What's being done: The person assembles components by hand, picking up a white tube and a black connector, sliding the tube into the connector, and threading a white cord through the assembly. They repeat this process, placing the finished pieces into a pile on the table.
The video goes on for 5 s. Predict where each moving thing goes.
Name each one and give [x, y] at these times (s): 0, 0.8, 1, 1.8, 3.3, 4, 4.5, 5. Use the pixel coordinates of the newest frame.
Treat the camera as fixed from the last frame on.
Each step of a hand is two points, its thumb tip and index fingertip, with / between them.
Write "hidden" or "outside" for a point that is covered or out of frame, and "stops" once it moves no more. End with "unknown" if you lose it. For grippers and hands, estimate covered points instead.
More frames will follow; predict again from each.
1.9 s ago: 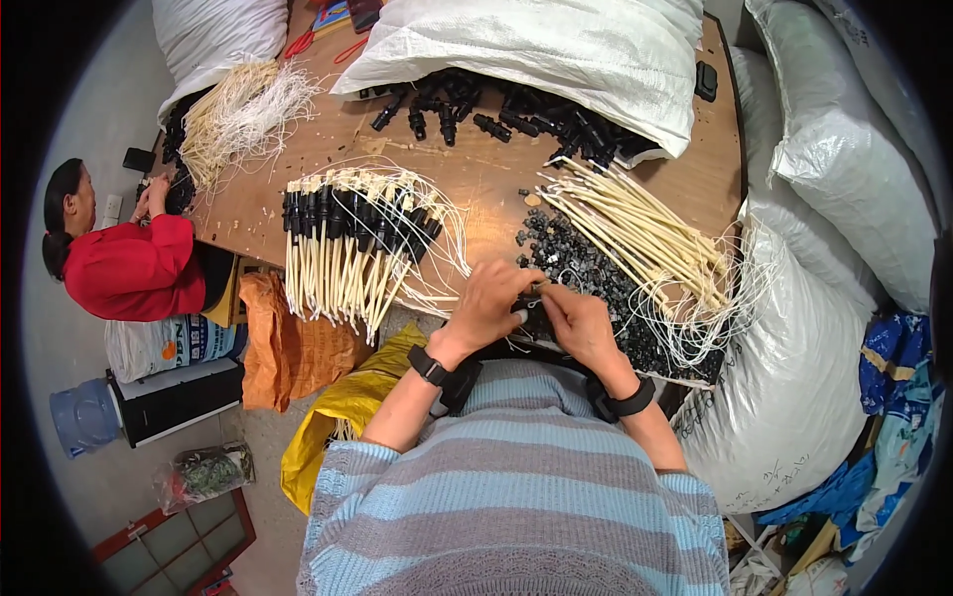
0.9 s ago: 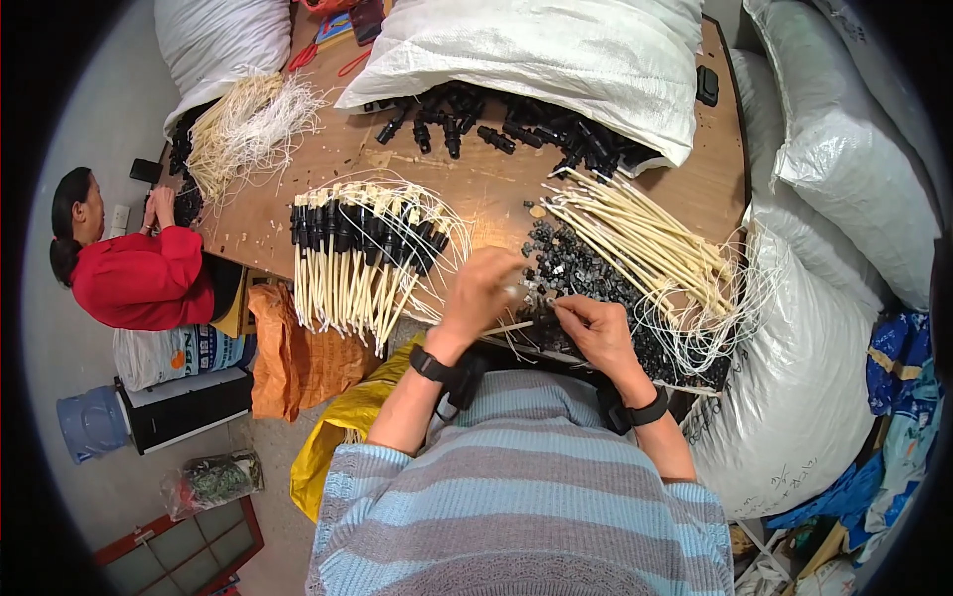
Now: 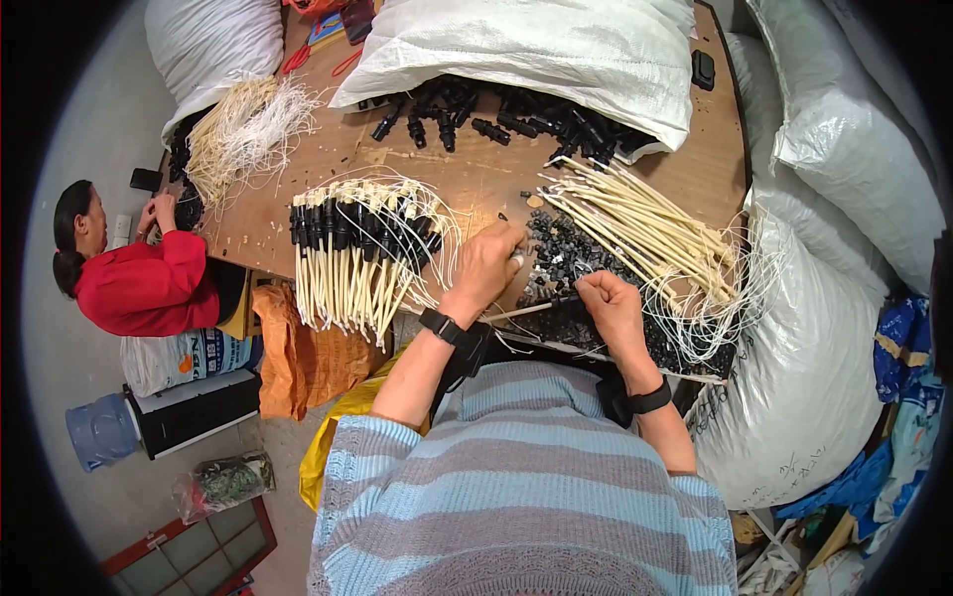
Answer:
cream tube with white cord: [518, 311] [463, 276] [460, 275] [457, 277] [447, 292] [325, 292] hidden hidden
black plastic connector: [490, 131] [490, 131] [490, 131] [490, 131] [490, 131] [490, 131] [506, 148] [503, 189]
left hand: [510, 257]/[519, 241] [554, 282]/[561, 266] [549, 281]/[556, 265] [538, 284]/[539, 274] [541, 296]/[554, 271] [354, 232]/[329, 205] [490, 147]/[499, 141] [502, 194]/[502, 179]
right hand: [578, 284]/[577, 291] [569, 278]/[571, 281] [565, 281]/[570, 282] [558, 292]/[563, 282] [560, 287]/[566, 280] [532, 294]/[535, 279] [630, 273]/[639, 259] [628, 252]/[638, 253]

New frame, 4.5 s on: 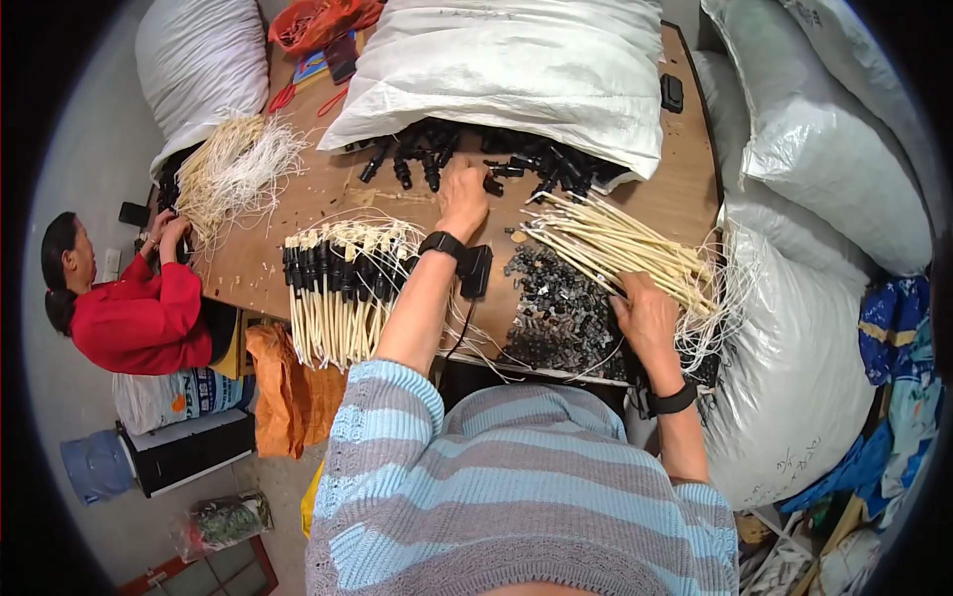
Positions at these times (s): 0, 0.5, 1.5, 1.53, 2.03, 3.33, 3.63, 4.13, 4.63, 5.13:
cream tube with white cord: [573, 258] [579, 253] [541, 310] [548, 307] [509, 296] [520, 310] [529, 324] [506, 344] [529, 324] [473, 324]
black plastic connector: [490, 183] [490, 223] [499, 271] [499, 272] [504, 299] [530, 309] [534, 317] [540, 311] [546, 305] [552, 300]
left hand: [475, 183]/[483, 176] [489, 229]/[488, 214] [552, 321]/[580, 299] [547, 318]/[573, 295] [509, 311]/[518, 284] [510, 318]/[531, 292] [521, 332]/[546, 305] [509, 284]/[516, 275] [535, 293]/[537, 286] [547, 302]/[550, 282]
right hand: [615, 296]/[622, 283] [612, 278]/[621, 277] [598, 305]/[598, 268] [611, 304]/[613, 268] [666, 312]/[676, 261] [557, 313]/[555, 310] [546, 330]/[542, 321] [549, 320]/[548, 317] [564, 301]/[567, 307] [558, 302]/[557, 302]

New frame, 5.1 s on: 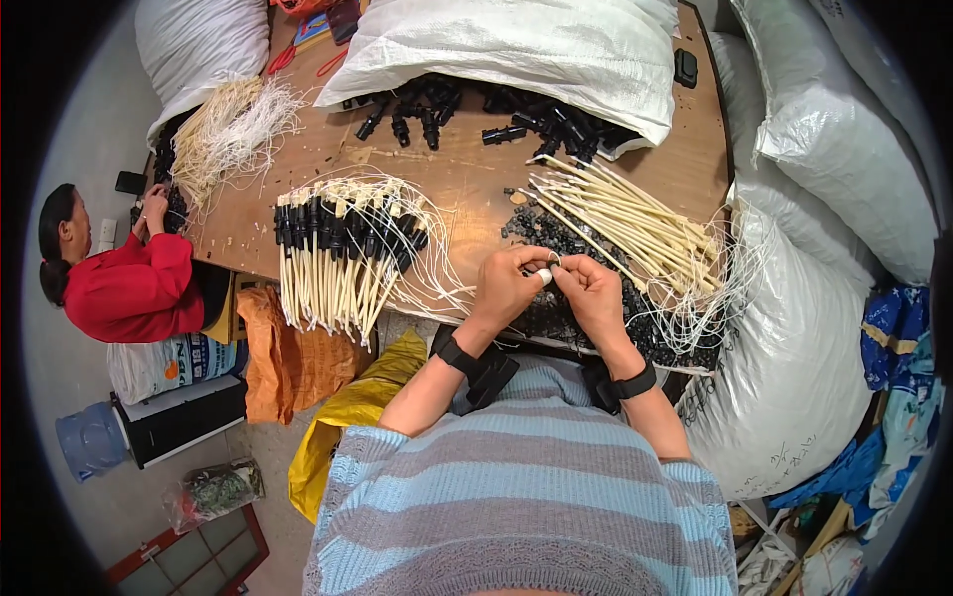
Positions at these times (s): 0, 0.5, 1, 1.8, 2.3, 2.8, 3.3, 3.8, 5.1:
cream tube with white cord: [465, 289] [461, 290] [453, 253] [460, 276] [374, 293] [388, 293] [402, 294] [415, 294] [415, 294]
black plastic connector: [548, 267] [531, 266] [524, 267] [554, 277] [432, 248] stops
cream tube with white cord: [585, 238] [585, 238] [585, 238] [585, 238] [585, 238] [572, 223] [579, 223] [584, 232] [458, 269]
black plastic connector: [503, 134] [503, 134] [503, 134] [503, 134] [503, 134] [503, 134] [489, 172] [493, 210] [567, 260]
left hand: [543, 269]/[546, 249] [542, 265]/[545, 254] [525, 259]/[529, 254] [534, 289]/[549, 269] [437, 250]/[430, 229] [490, 205]/[495, 178] [484, 182]/[500, 169] [493, 223]/[504, 194] [541, 284]/[568, 260]
right hand: [553, 269]/[553, 270] [551, 270]/[556, 271] [553, 267]/[585, 279] [553, 291]/[561, 281] [587, 262]/[592, 259] [590, 267]/[595, 257] [618, 261]/[622, 255] [578, 264]/[594, 268] [571, 262]/[579, 252]

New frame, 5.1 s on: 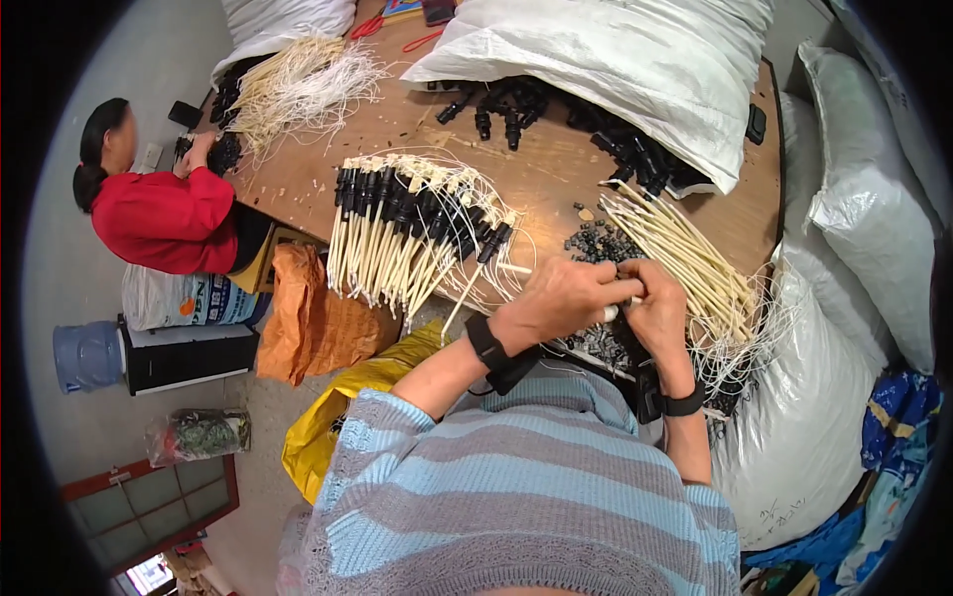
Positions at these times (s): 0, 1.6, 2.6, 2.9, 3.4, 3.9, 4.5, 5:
cream tube with white cord: [521, 270] hidden [554, 306] [576, 302] [523, 275] hidden hidden hidden
black plastic connector: [619, 283] [571, 295] hidden hidden [593, 283] [580, 289] stops
left hand: [589, 302]/[620, 284] [575, 301]/[591, 280] [549, 244]/[559, 224] [580, 270]/[596, 243] [593, 288]/[604, 265] [587, 285]/[590, 282] stops
right hand: [620, 287]/[630, 278] [592, 305]/[599, 303] [612, 302]/[612, 305] [617, 296]/[616, 302] [608, 289]/[604, 293] [601, 301]/[604, 298] [606, 299]/[615, 289] [605, 309]/[606, 301]

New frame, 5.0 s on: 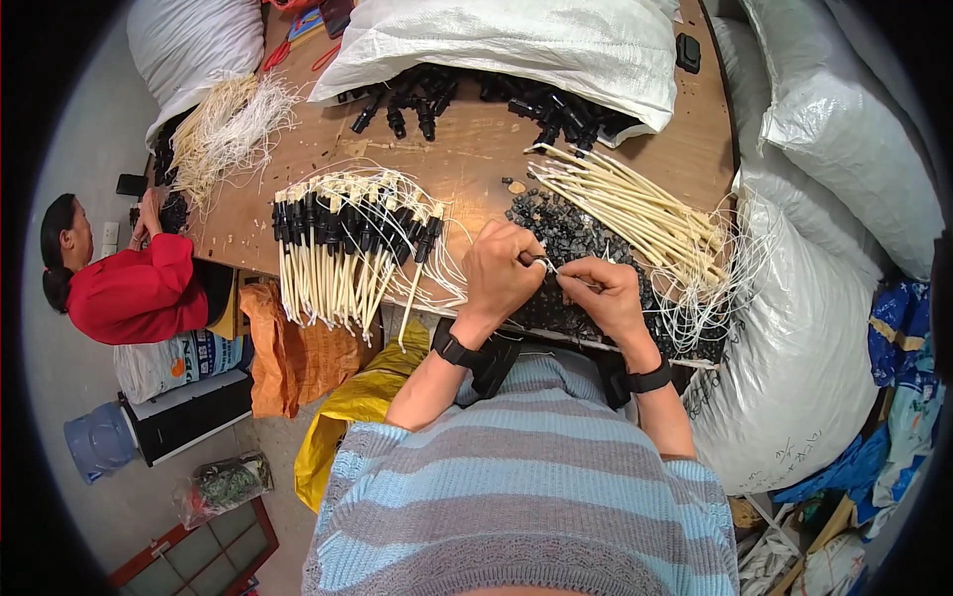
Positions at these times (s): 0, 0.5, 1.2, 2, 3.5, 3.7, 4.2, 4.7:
cream tube with white cord: hidden [455, 284] [515, 252] hidden hidden hidden hidden hidden
black plastic connector: [527, 258] [549, 265] [498, 262] hidden hidden hidden hidden hidden
cream tube with white cord: hidden hidden hidden hidden [591, 236] [586, 274] [539, 261] [584, 308]
black plastic connector: hidden hidden hidden hidden [490, 208] [557, 260] [490, 246] [553, 288]
left hand: [533, 257]/[535, 256] [536, 263]/[552, 237] [494, 262]/[499, 246] [521, 141]/[541, 104] [494, 226]/[507, 197] [537, 263]/[563, 244] [485, 256]/[492, 234] [543, 297]/[558, 273]
right hand: [559, 279]/[558, 270] [572, 274]/[561, 261] [560, 260]/[568, 252] [568, 306]/[572, 291] [625, 276]/[626, 264] [607, 302]/[610, 282] [702, 279]/[707, 255] [769, 389]/[808, 350]

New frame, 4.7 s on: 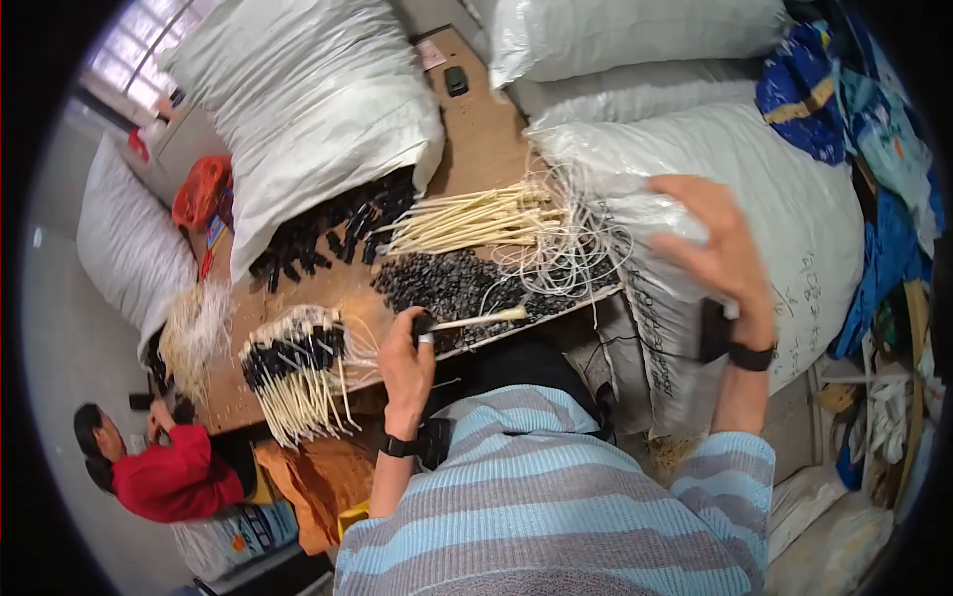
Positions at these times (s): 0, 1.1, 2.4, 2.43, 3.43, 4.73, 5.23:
cream tube with white cord: [459, 323] [460, 338] [399, 330] [398, 331] [364, 376] [374, 320] [366, 319]
black plastic connector: [421, 323] hidden [415, 312] [414, 313] hidden [430, 297] [412, 309]
left hand: [418, 334]/[417, 310] [418, 354]/[428, 331] [407, 333]/[408, 306] [407, 334]/[408, 307] [414, 325]/[410, 316] [429, 306]/[426, 285] [413, 302]/[408, 294]
right hand: [653, 255]/[648, 186] [497, 335]/[489, 323] [431, 303]/[430, 301] [431, 304]/[429, 301] [428, 320]/[423, 315] [436, 289]/[437, 285] [444, 298]/[449, 292]

